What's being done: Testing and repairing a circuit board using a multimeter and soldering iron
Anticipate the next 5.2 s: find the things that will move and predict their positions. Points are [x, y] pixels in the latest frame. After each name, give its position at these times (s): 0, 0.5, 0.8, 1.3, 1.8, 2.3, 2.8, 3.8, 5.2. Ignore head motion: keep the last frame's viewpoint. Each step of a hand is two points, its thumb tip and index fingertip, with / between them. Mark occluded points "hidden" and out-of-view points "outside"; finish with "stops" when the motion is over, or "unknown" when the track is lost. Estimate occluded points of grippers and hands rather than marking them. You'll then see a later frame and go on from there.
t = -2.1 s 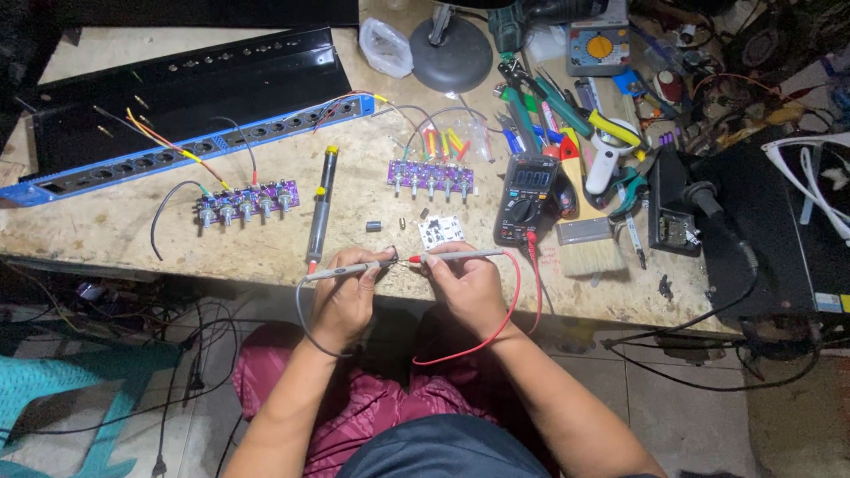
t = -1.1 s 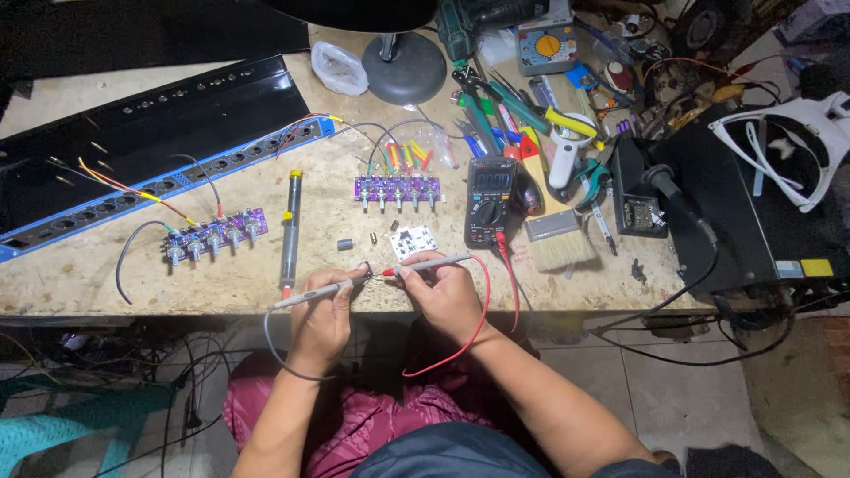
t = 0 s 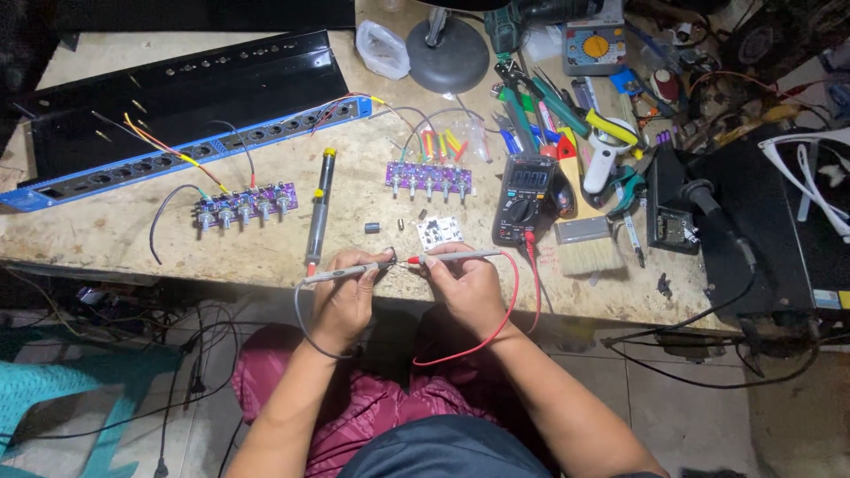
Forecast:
grey multimeter probe with black lead: [347, 271] [349, 271] [349, 270] [349, 271] [350, 269] [349, 270] [350, 271] [349, 269] [321, 285]
grey multimeter probe with red tip and lead: [454, 256] [455, 255] [455, 255] [454, 255] [456, 255] [455, 255] [455, 255] [455, 255] [424, 266]
small black cylindrical capacitor: [372, 227] [372, 227] [372, 227] [372, 227] [372, 227] [372, 227] [372, 227] [372, 227] [383, 245]
left hand: [377, 264]/[376, 261] [379, 265]/[379, 261] [380, 265]/[379, 262] [378, 263]/[378, 261] [376, 263]/[375, 260] [377, 264]/[377, 260] [379, 264]/[377, 262] [380, 263]/[376, 261] [349, 269]/[347, 268]
right hand: [432, 259]/[428, 253] [431, 260]/[429, 254] [430, 259]/[428, 253] [433, 259]/[432, 253] [429, 260]/[427, 254] [428, 260]/[427, 254] [433, 259]/[431, 253] [435, 259]/[433, 253] [402, 265]/[412, 258]

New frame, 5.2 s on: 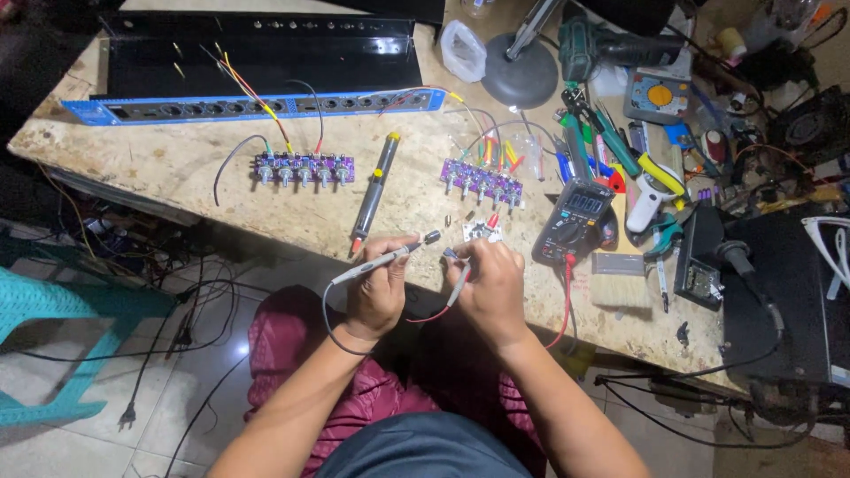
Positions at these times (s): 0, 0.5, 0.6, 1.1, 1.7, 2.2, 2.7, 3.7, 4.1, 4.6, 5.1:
grey multimeter probe with black lead: [377, 262] [423, 279] [428, 278] [420, 277] stops
grey multimeter probe with red tip and lead: [470, 266] [514, 277] [521, 277] [518, 271] stops
left hand: [408, 252]/[404, 251] [456, 277]/[446, 270] [460, 276]/[451, 269] [449, 276]/[443, 271] [449, 275]/[443, 272] [450, 273]/[444, 268] [447, 275]/[442, 271] [447, 276]/[458, 262] [448, 276]/[458, 263] [448, 276]/[452, 266] [452, 275]/[447, 270]
right hand: [448, 260]/[460, 256] [505, 273]/[502, 244] [505, 268]/[507, 245] [493, 267]/[489, 264] [489, 268]/[485, 265] [489, 267]/[484, 265] [485, 268]/[481, 267] [493, 268]/[480, 277] [494, 267]/[481, 275] [493, 267]/[483, 271] [493, 266]/[488, 265]

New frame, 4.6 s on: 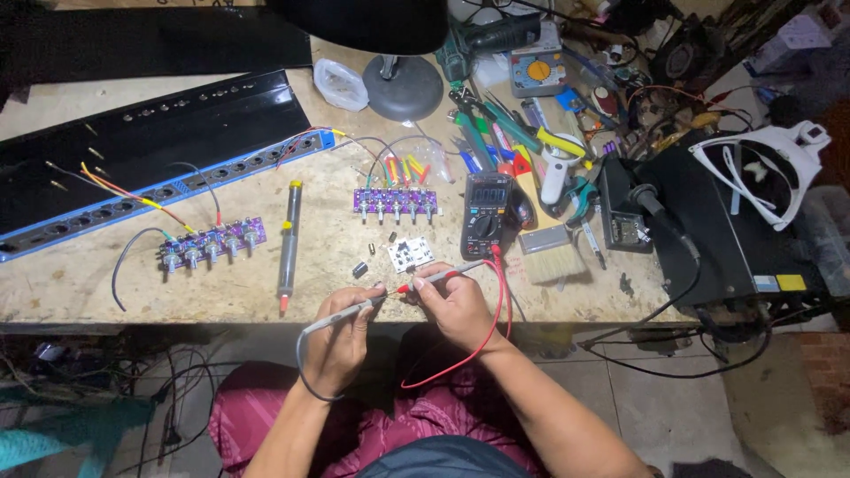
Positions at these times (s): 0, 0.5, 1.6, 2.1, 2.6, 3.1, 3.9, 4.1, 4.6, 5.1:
grey multimeter probe with black lead: [343, 313] [342, 314] [343, 315] [342, 315] [341, 315] [341, 315] [356, 307] [352, 308] [350, 285] [345, 288]
grey multimeter probe with red tip and lead: [438, 276] [437, 277] [438, 279] [439, 277] [437, 278] [438, 278] [460, 270] [463, 270] [455, 280] [452, 280]
left hand: [369, 307]/[372, 295] [371, 305]/[367, 301] [371, 305]/[366, 302] [371, 304]/[367, 301] [371, 305]/[367, 302] [370, 304]/[365, 303] [387, 301]/[380, 298] [382, 301]/[375, 299] [381, 289]/[383, 288] [375, 288]/[377, 286]
right hand: [416, 282]/[410, 288] [418, 280]/[414, 280] [416, 281]/[412, 282] [417, 280]/[413, 281] [414, 281]/[411, 283] [415, 282]/[412, 282] [435, 269]/[431, 268] [438, 270]/[436, 265] [424, 287]/[426, 280] [423, 287]/[425, 280]

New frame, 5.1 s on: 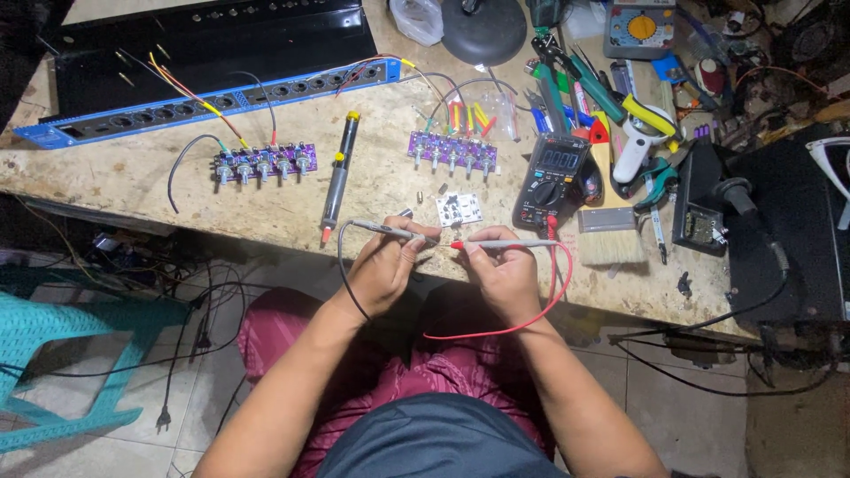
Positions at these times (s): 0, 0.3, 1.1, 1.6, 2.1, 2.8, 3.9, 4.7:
grey multimeter probe with black lead: [393, 231] [396, 229] [400, 235] [404, 235] [402, 222] [423, 248] [400, 232] [400, 232]
grey multimeter probe with red tip and lead: [501, 244] [496, 244] [500, 245] [508, 241] [513, 246] [520, 255] [495, 239] [497, 240]
left hand: [424, 237]/[425, 236] [426, 236]/[424, 235] [421, 241]/[418, 237] [423, 244]/[426, 250] [420, 237]/[420, 238] [438, 258]/[449, 256] [429, 235]/[434, 227] [429, 235]/[429, 229]

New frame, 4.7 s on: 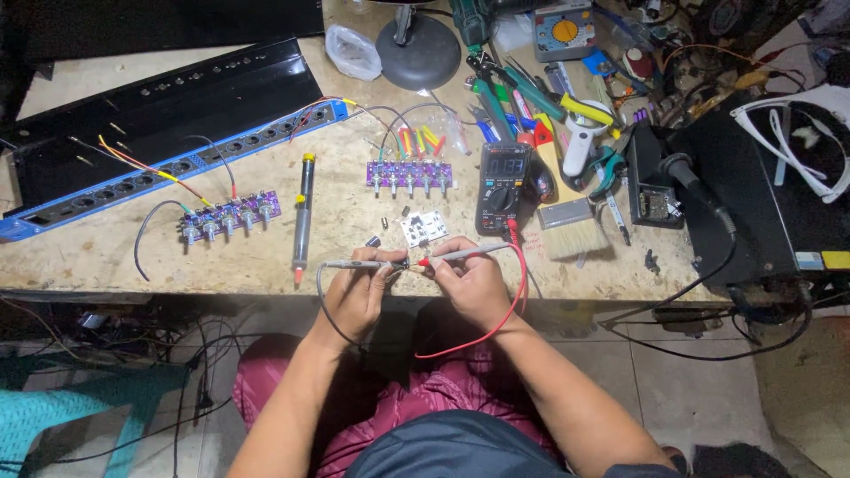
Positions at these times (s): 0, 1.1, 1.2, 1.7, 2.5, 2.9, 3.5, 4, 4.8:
grey multimeter probe with black lead: [361, 264] [363, 263] [363, 263] [363, 263] [362, 263] [363, 262] [361, 263] [320, 262] [287, 298]
grey multimeter probe with red tip and lead: [462, 254] [464, 253] [463, 252] [464, 252] [463, 252] [464, 253] [463, 252] [446, 275] [390, 257]
small black cylindrical capacitor: [401, 264] [402, 263] [402, 263] [402, 263] [401, 263] [402, 263] [400, 263] [391, 259] [364, 246]
left hand: [390, 262]/[389, 257] [391, 261]/[388, 257] [390, 261]/[388, 257] [389, 262]/[386, 259] [389, 261]/[385, 256] [389, 261]/[387, 257] [388, 262]/[386, 257] [353, 246]/[351, 244] [311, 276]/[313, 276]
right hand: [438, 264]/[435, 257] [436, 262]/[434, 255] [437, 262]/[435, 254] [439, 263]/[437, 257] [438, 263]/[436, 256] [437, 263]/[435, 255] [437, 263]/[435, 255] [422, 263]/[417, 252] [373, 265]/[376, 250]

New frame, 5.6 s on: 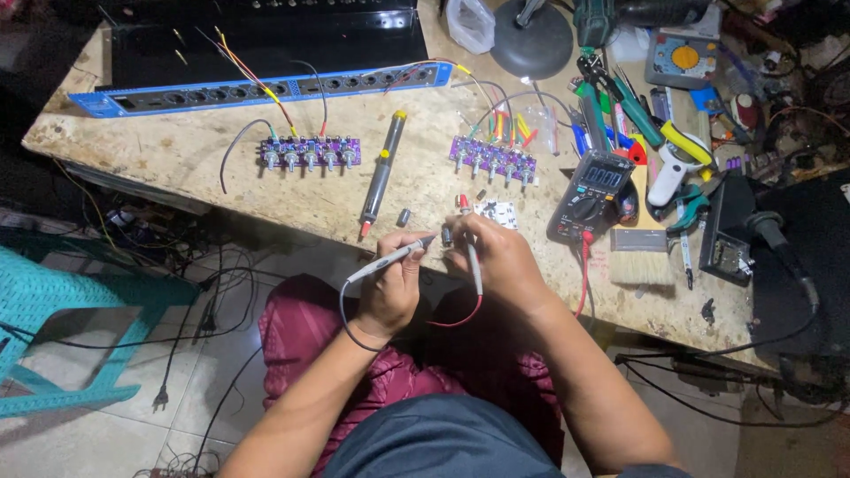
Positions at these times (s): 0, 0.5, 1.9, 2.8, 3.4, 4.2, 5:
grey multimeter probe with black lead: [388, 260] [411, 255] [416, 247] [417, 248] [412, 248] [420, 249] [419, 249]
grey multimeter probe with red tip and lead: [471, 250] [510, 267] [513, 254] stops
small black cylindrical capacitor: [446, 235] [449, 242] [452, 238] [454, 236] hidden hidden [466, 239]
left hand: [417, 245]/[416, 239] [446, 252]/[436, 248] [442, 247]/[445, 241] [443, 250]/[447, 244] [446, 254]/[455, 233] [455, 252]/[460, 236] [446, 253]/[460, 237]
right hand: [449, 254]/[458, 235] [484, 258]/[487, 243] [480, 253]/[480, 246] [481, 254]/[480, 248] [493, 253]/[490, 253] stops

